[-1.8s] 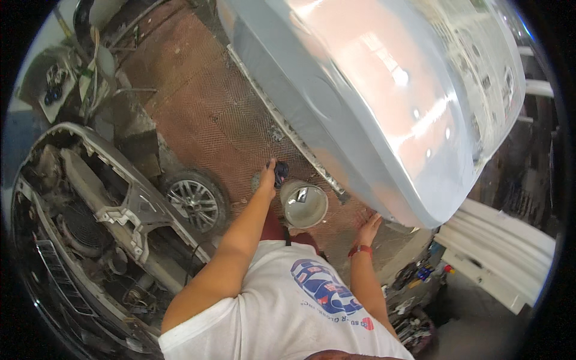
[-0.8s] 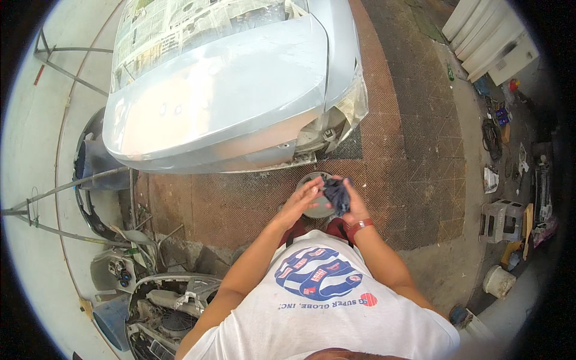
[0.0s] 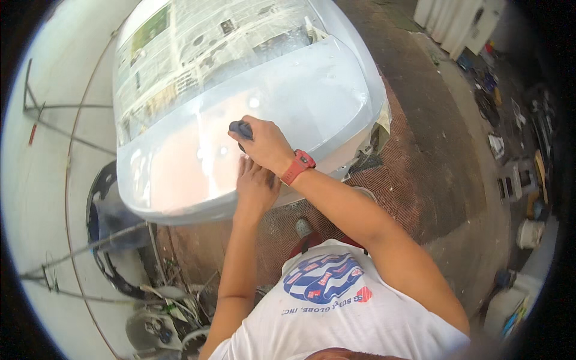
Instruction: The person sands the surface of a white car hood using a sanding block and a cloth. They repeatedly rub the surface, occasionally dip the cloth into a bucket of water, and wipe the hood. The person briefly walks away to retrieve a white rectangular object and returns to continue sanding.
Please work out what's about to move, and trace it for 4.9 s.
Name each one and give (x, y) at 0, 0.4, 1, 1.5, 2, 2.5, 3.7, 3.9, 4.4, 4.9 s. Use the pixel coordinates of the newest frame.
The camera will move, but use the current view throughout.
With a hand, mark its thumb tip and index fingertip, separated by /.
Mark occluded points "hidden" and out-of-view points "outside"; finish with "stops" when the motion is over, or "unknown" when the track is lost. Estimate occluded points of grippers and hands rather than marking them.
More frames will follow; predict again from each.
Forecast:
dark blue cloth: (241, 131) (427, 197) (347, 222) (352, 216) (359, 208) (393, 175) (254, 124) (247, 120) (245, 151) (322, 145)
long dark sanding block: hidden hidden hidden hidden hidden hidden outside outside (331, 344) (315, 181)
left hand: (281, 174)/(271, 153) (310, 166)/(301, 128) (301, 147)/(293, 107) (283, 138)/(273, 99) (289, 154)/(286, 113) (333, 153)/(339, 120) (262, 141)/(264, 117) (256, 135)/(253, 110) (251, 154)/(258, 144) (318, 155)/(325, 140)
right hand: (237, 128)/(249, 123) (427, 183)/(433, 184) (345, 226)/(353, 221) (344, 220)/(345, 219) (372, 213)/(364, 208) (399, 160)/(390, 154) outside outside (336, 349)/(341, 355) (316, 177)/(338, 183)

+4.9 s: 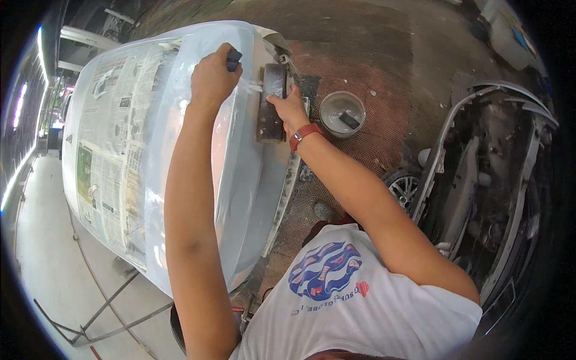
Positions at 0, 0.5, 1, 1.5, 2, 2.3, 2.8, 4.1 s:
dark blue cloth: (232, 59) (214, 89) (215, 88) (217, 87) (215, 87) (245, 60) (223, 72) (223, 74)
long dark sanding block: (273, 102) (269, 83) (259, 130) (263, 123) (262, 103) (260, 99) (259, 97) (265, 64)
left hand: (239, 66)/(231, 56) (221, 89)/(210, 73) (224, 86)/(213, 73) (225, 84)/(214, 72) (223, 85)/(221, 78) (249, 63)/(247, 56) (231, 72)/(224, 63) (232, 73)/(225, 66)
right hand: (267, 95)/(287, 87) (262, 78)/(279, 54) (252, 120)/(275, 91) (261, 118)/(281, 88) (258, 96)/(279, 71) (257, 96)/(277, 67) (258, 91)/(273, 62) (260, 66)/(272, 39)

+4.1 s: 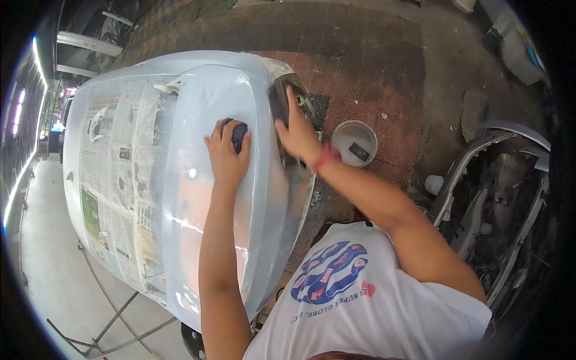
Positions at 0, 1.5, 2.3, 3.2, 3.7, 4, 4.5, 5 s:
long dark sanding block: (285, 121) (284, 173) (293, 158) (296, 156) (288, 152) (297, 124) (297, 108) (288, 98)
right hand: (280, 123)/(294, 88) (282, 176)/(302, 143) (288, 158)/(311, 129) (288, 159)/(313, 131) (285, 151)/(309, 122) (289, 125)/(311, 99) (288, 107)/(307, 82) (281, 98)/(297, 73)

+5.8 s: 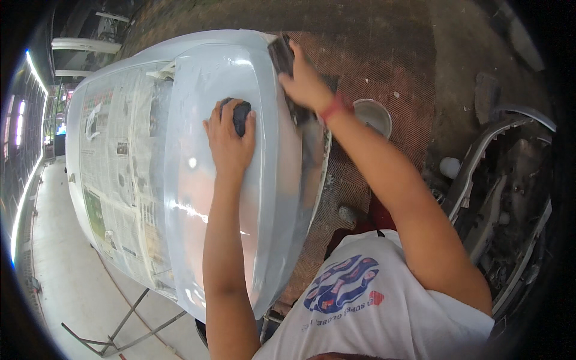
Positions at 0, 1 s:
long dark sanding block: (287, 76) (315, 100)
right hand: (284, 81)/(296, 47) (307, 102)/(327, 75)

